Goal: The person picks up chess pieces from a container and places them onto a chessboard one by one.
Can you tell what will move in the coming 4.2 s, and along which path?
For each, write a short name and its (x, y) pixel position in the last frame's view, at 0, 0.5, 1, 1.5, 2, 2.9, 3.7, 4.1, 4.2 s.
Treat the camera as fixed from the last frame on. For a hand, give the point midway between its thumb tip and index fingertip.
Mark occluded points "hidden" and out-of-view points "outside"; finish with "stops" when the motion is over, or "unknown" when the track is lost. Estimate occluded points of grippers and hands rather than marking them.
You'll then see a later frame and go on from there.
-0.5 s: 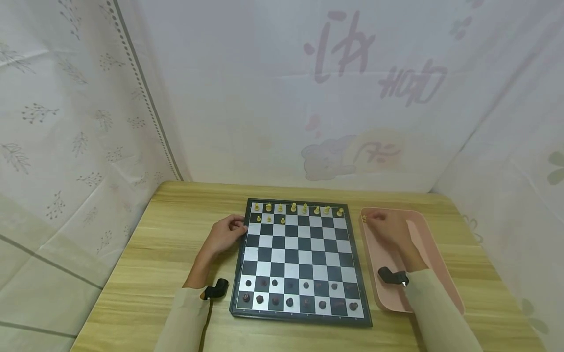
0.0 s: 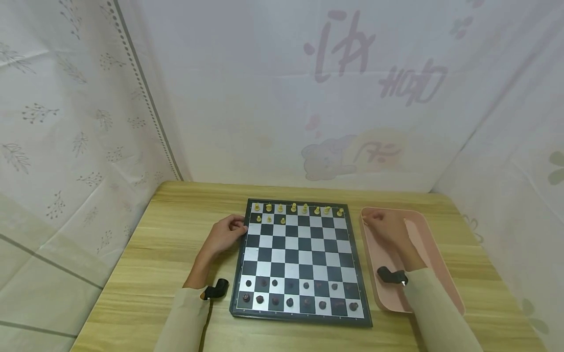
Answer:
yellow chess pawn: (364, 218) (371, 221) (375, 222) (374, 220) (360, 212) (313, 214) (295, 221) stops
right hand: (378, 220) (386, 220) (387, 224) (386, 221) (370, 214) (323, 215) (305, 223) (320, 218) (331, 214)

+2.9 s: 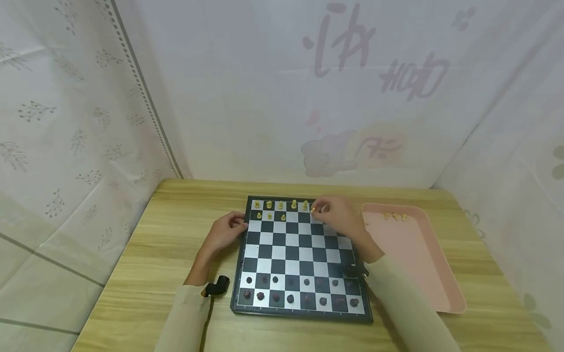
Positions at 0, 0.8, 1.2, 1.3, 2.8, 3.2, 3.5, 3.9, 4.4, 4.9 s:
yellow chess pawn: (313, 210) (295, 218) stops
yellow chess pawn: (367, 225) (367, 225) (367, 225) (367, 225) (367, 225) (370, 225) (370, 223) (368, 215) (346, 212) (318, 214)
right hand: (323, 212) (306, 220) (320, 214) (331, 211) (384, 223) (383, 223) (382, 222) (380, 216) (357, 212) (329, 216)

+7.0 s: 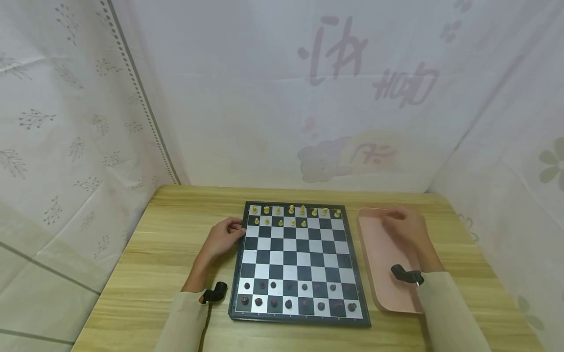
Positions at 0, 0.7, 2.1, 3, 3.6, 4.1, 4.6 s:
yellow chess pawn: hidden (384, 221) (379, 216) (340, 211) (319, 219) (318, 223) (317, 224)
right hand: (394, 216) (396, 220) (391, 218) (353, 211) (330, 221) (329, 223) (360, 213)

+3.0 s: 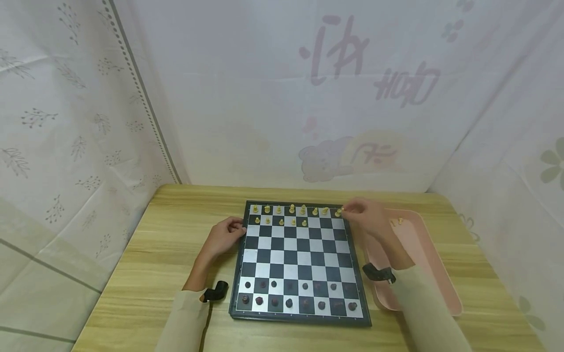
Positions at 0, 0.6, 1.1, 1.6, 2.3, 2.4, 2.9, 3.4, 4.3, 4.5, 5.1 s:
yellow chess pawn: (340, 210) (320, 218) (318, 222) stops
yellow chess pawn: (393, 221) (393, 221) (393, 221) hidden hidden hidden (392, 222) (388, 220) (383, 219) (380, 217) (361, 212)
right hand: (354, 211) (330, 220) (329, 223) (361, 212) (405, 217) (406, 219) (405, 222) (401, 223) (395, 220) (392, 217) (372, 213)

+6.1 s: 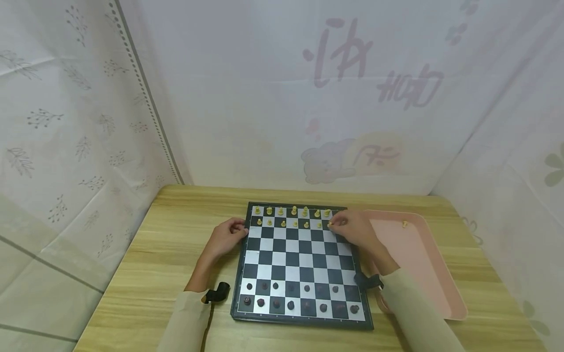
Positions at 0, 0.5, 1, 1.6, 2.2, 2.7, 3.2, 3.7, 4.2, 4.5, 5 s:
yellow chess pawn: (405, 224) (405, 224) (404, 224) (402, 224) (398, 224) (397, 227) (390, 223) (382, 219) (371, 215) (364, 215) (351, 216)
right hand: (341, 225) (360, 217) (403, 217) (415, 224) (412, 225) (410, 229) (402, 226) (394, 221) (382, 218) (374, 218) (362, 218)

